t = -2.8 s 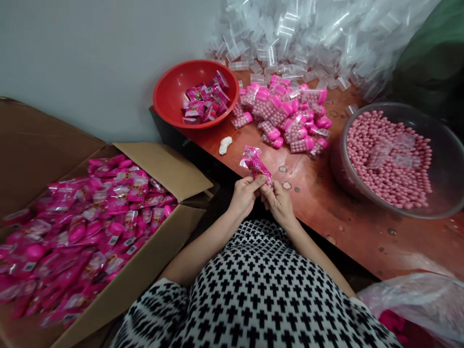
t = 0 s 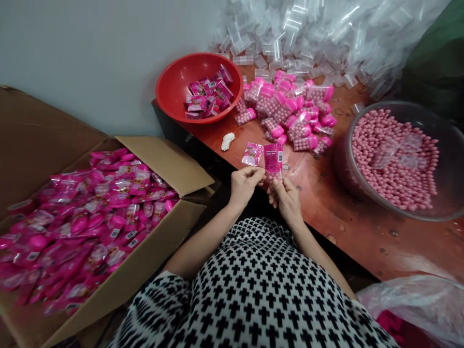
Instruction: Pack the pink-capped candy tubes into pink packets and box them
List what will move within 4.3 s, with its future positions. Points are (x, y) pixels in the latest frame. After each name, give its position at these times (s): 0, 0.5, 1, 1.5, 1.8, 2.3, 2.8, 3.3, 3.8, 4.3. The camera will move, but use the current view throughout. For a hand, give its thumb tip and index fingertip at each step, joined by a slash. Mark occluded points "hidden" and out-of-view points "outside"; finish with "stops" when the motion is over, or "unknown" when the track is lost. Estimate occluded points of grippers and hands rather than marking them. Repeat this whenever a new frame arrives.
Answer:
pink printed packet: (273, 159) (270, 163) (264, 163) (267, 168) (216, 164) hidden hidden hidden hidden hidden
pink-capped candy tube: (273, 180) (273, 178) (268, 174) (269, 173) (220, 166) hidden hidden hidden hidden hidden
pink printed packet: (252, 154) (252, 154) (252, 154) (252, 154) (252, 154) (252, 154) (252, 154) (259, 155) (264, 169) (251, 156)
left hand: (266, 170)/(266, 173) (267, 179)/(269, 184) (270, 166)/(266, 175) (277, 178)/(269, 188) (218, 171)/(227, 169) (229, 145)/(228, 137) (253, 159)/(253, 152) (260, 163)/(257, 151) (267, 172)/(265, 175) (247, 154)/(249, 158)
right hand: (274, 179)/(271, 185) (275, 178)/(272, 183) (271, 182)/(267, 183) (274, 182)/(281, 179) (268, 182)/(274, 177) (272, 178)/(274, 183) (271, 170)/(273, 175) (266, 151)/(272, 144) (290, 131)/(299, 133) (301, 130)/(299, 133)

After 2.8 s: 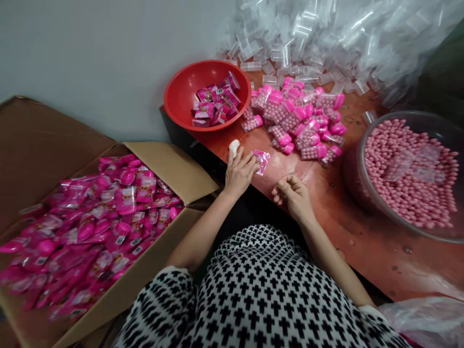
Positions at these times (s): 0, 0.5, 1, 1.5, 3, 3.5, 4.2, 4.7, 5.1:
pink printed packet: (261, 161) (267, 164) (272, 179) (258, 165) (278, 161) (274, 165) hidden hidden hidden
pink-capped candy tube: hidden hidden hidden (316, 136) (280, 183) (277, 178) hidden hidden hidden
pink printed packet: hidden hidden (260, 163) (260, 163) (260, 163) (260, 163) (260, 163) (265, 160) (268, 175)
left hand: (260, 168)/(260, 159) (267, 173)/(265, 161) (275, 183)/(272, 185) (254, 163)/(256, 166) (284, 172)/(278, 182) (279, 175)/(278, 179) (260, 168)/(256, 157) (264, 167)/(264, 160) (269, 174)/(269, 175)
right hand: (279, 181)/(281, 186) (275, 162)/(281, 154) (299, 141)/(308, 143) (312, 140)/(309, 143) (282, 186)/(294, 177) (281, 190)/(288, 182) (283, 185)/(285, 186) (276, 168)/(283, 160) (273, 170)/(281, 159)

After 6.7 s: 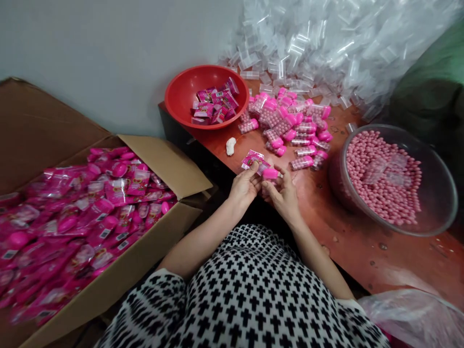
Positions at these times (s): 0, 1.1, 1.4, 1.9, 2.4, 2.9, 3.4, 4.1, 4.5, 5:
pink printed packet: (257, 163) (266, 161) (265, 161) (263, 159) (264, 165) (264, 164) (269, 167) (262, 168) hidden hidden
left hand: (259, 161)/(259, 166) (272, 169)/(268, 176) (272, 169)/(268, 177) (270, 167)/(267, 172) (270, 172)/(268, 175) (270, 175)/(267, 179) (273, 178)/(270, 184) (271, 179)/(266, 185) (145, 171)/(176, 157) (252, 164)/(255, 160)
right hand: (265, 182)/(273, 167) (263, 183)/(276, 160) (264, 181)/(276, 162) (268, 181)/(279, 176) (266, 184)/(277, 179) (263, 188)/(274, 181) (267, 187)/(278, 181) (263, 185)/(272, 181) stops

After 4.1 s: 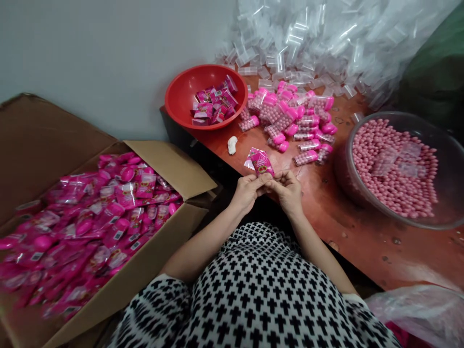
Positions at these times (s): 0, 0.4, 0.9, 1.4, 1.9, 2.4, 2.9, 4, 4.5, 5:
pink printed packet: (252, 158) (252, 158) (252, 158) (257, 160) (262, 161) (266, 173) (260, 170) (265, 158) (275, 163) (263, 165)
pink-capped candy tube: (305, 158) (305, 158) (305, 158) (305, 158) (305, 158) (312, 154) (307, 161) (272, 178) (275, 177) (266, 172)
left hand: (273, 176)/(269, 182) (148, 173)/(178, 159) (255, 162)/(257, 157) (256, 163)/(256, 156) (260, 165)/(257, 154) (268, 173)/(264, 177) (257, 167)/(257, 167) (268, 159)/(266, 163) (279, 170)/(272, 179) (272, 173)/(269, 178)
right hand: (266, 182)/(276, 178) (266, 175)/(271, 175) (270, 173)/(273, 176) (263, 162)/(269, 156) (266, 158)/(273, 152) (295, 155)/(312, 156) (302, 167)/(312, 159) (272, 185)/(270, 182) (273, 182)/(274, 181) (270, 178)/(274, 176)

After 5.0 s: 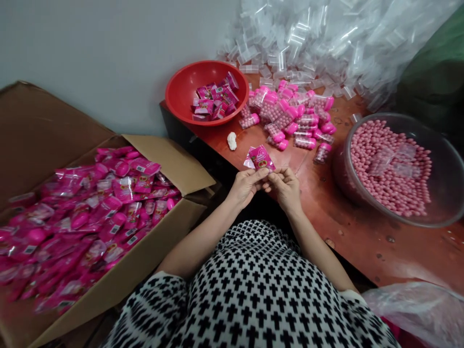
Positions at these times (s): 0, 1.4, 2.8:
pink printed packet: (250, 159) (263, 156) (258, 159)
pink-capped candy tube: (323, 153) (323, 153) (268, 177)
left hand: (271, 170)/(269, 175) (260, 163)/(259, 154) (258, 154)/(258, 159)
right hand: (269, 174)/(273, 173) (266, 158)/(272, 152) (273, 180)/(269, 177)

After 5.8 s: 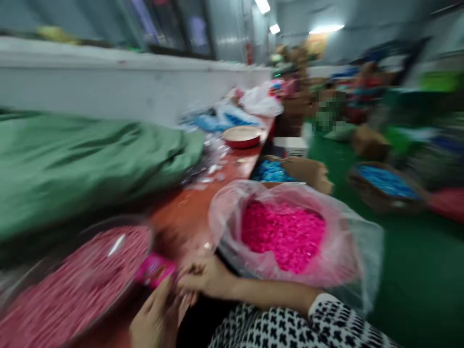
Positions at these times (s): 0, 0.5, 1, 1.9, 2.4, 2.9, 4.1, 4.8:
pink printed packet: (155, 272) outside hidden hidden hidden hidden hidden hidden
pink-capped candy tube: (167, 276) outside hidden hidden hidden hidden hidden hidden
right hand: (166, 294)/(174, 288) outside unknown

